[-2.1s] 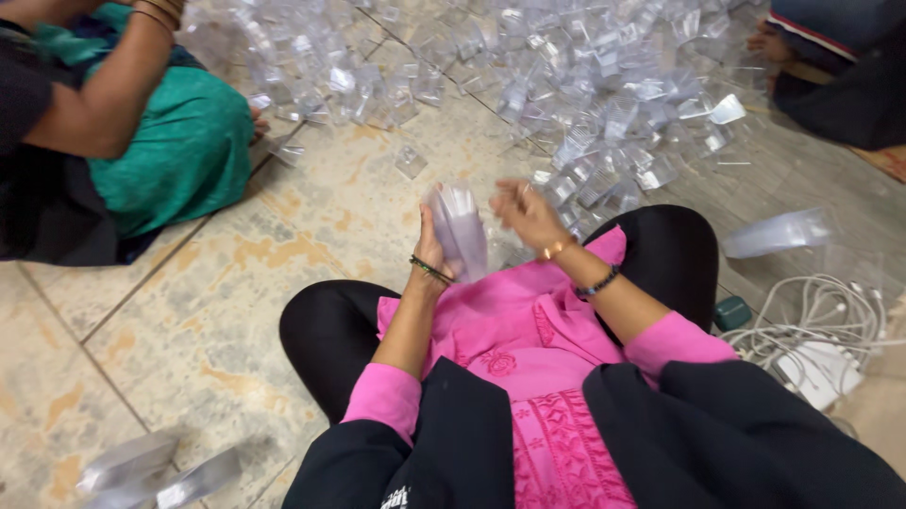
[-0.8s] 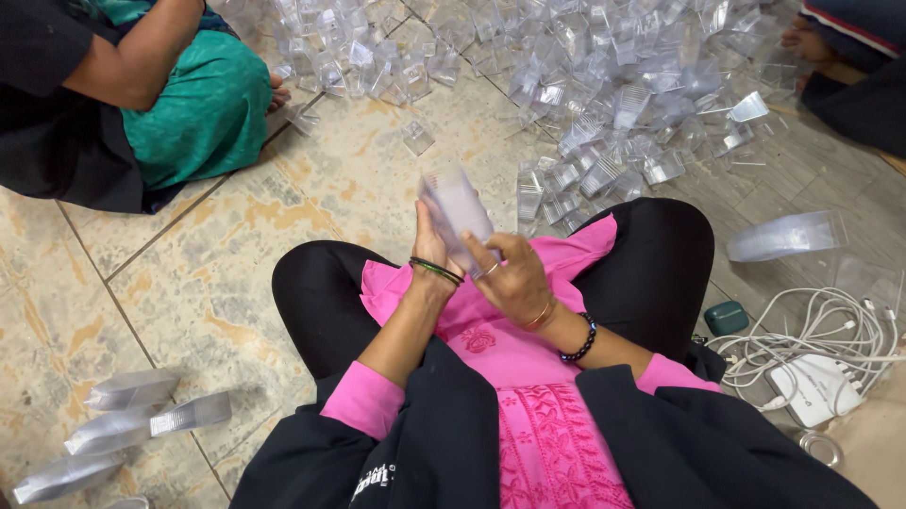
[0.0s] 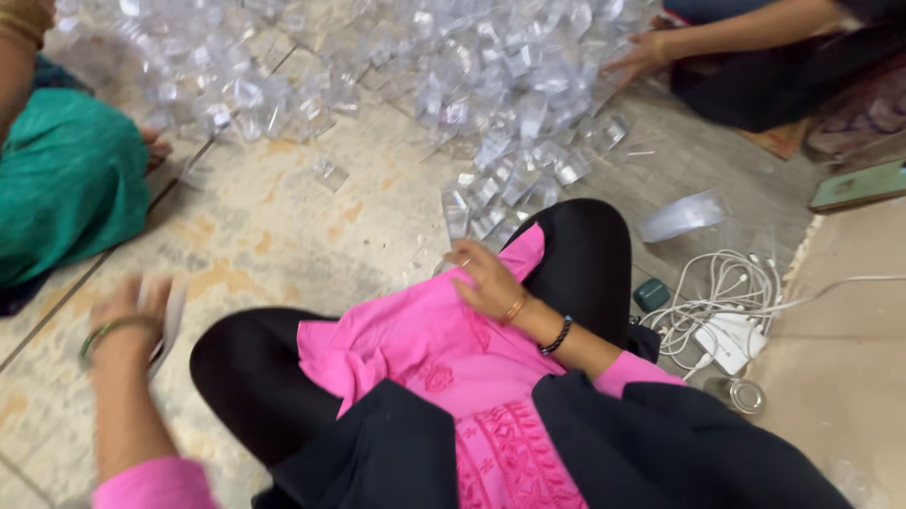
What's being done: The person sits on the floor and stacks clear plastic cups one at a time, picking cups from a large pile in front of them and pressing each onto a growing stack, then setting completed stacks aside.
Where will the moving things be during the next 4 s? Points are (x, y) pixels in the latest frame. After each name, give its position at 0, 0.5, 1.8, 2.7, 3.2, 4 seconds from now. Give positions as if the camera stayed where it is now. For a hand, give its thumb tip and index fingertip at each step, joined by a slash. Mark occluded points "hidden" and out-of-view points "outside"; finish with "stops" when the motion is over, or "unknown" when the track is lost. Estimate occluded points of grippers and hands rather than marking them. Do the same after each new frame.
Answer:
tall stack of clear plastic cups: (170, 320) hidden hidden hidden (180, 480) (180, 480)
right hand: (459, 278)/(452, 250) (571, 150)/(618, 158) (476, 240)/(497, 198) (448, 245)/(449, 230) (421, 269)/(422, 248) (313, 254)/(352, 259)

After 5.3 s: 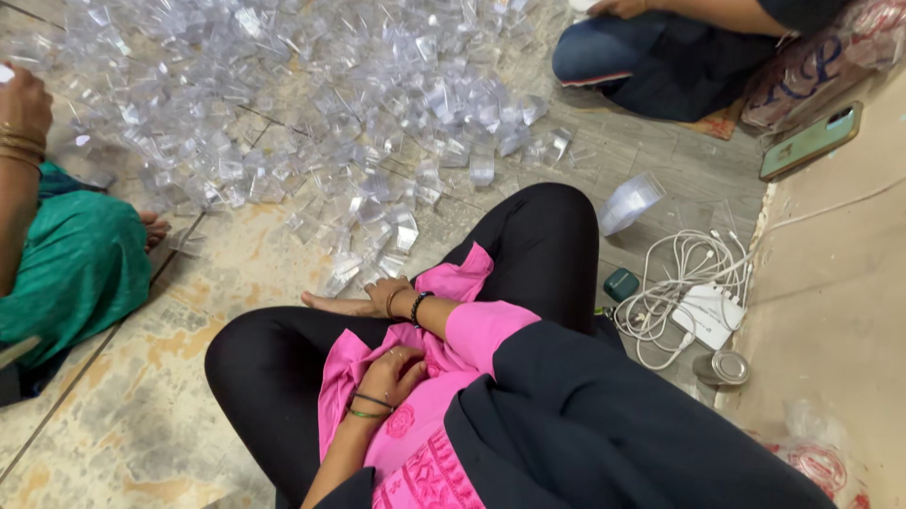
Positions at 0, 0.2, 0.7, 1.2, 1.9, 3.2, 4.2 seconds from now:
left hand: (424, 367)/(421, 354) (423, 368)/(421, 355) (417, 360)/(416, 354) (337, 265)/(328, 274) (294, 242)/(300, 248) (340, 232)/(375, 242) (297, 237)/(314, 247)
right hand: (347, 315)/(366, 291) (348, 320)/(372, 303) (388, 291)/(391, 273) (399, 307)/(398, 297) (364, 269)/(346, 254) (374, 271)/(370, 270) (347, 250)/(352, 235)

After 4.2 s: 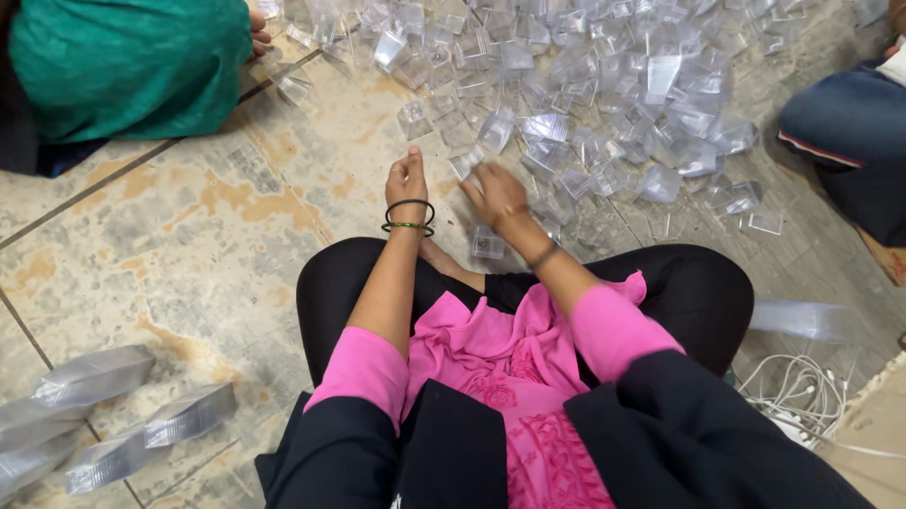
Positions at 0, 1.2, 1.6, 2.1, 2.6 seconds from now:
short stack of clear plastic cups: hidden (428, 178) (389, 174) (442, 174) (443, 175)
clear plastic cup: hidden (461, 129) (454, 128) (464, 150) hidden
left hand: (415, 139)/(420, 153) (435, 159)/(429, 155) (377, 153)/(368, 157) (451, 158)/(442, 151) (400, 149)/(435, 148)
right hand: (459, 183)/(469, 166) (454, 119)/(460, 108) (449, 123)/(457, 97) (464, 139)/(460, 129) (442, 74)/(441, 63)

